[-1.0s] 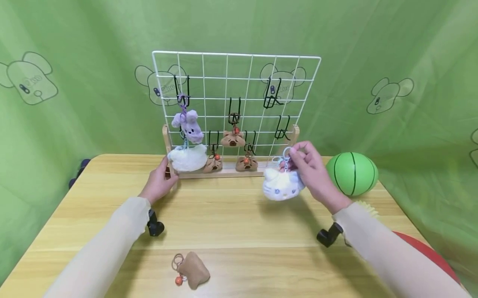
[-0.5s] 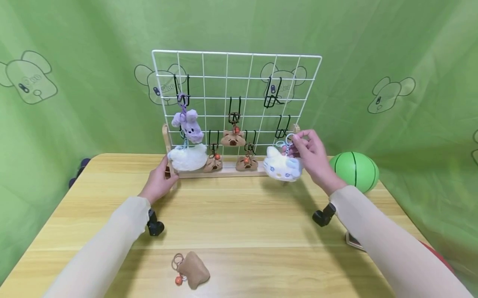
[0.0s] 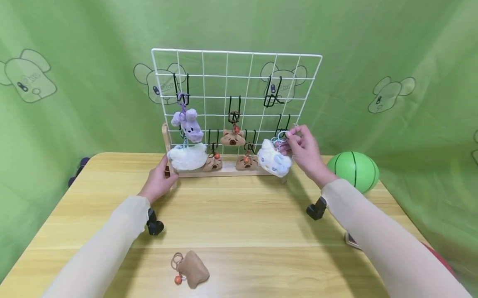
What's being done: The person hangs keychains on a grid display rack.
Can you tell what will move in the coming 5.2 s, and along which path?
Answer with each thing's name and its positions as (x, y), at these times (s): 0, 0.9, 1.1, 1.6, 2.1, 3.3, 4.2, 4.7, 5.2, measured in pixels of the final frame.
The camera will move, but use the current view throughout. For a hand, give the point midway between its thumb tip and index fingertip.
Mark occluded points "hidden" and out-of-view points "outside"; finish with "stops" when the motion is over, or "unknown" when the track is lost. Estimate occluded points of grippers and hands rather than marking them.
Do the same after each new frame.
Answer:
brown plush keychain with orange bead: (193, 269) (193, 269) (193, 269) (193, 269) (193, 269) (197, 274) (203, 274) (211, 259) (262, 181)
right hand: (298, 135) (311, 140) (314, 147) (251, 209) (202, 254) (191, 261) (203, 252) (223, 227) (277, 148)

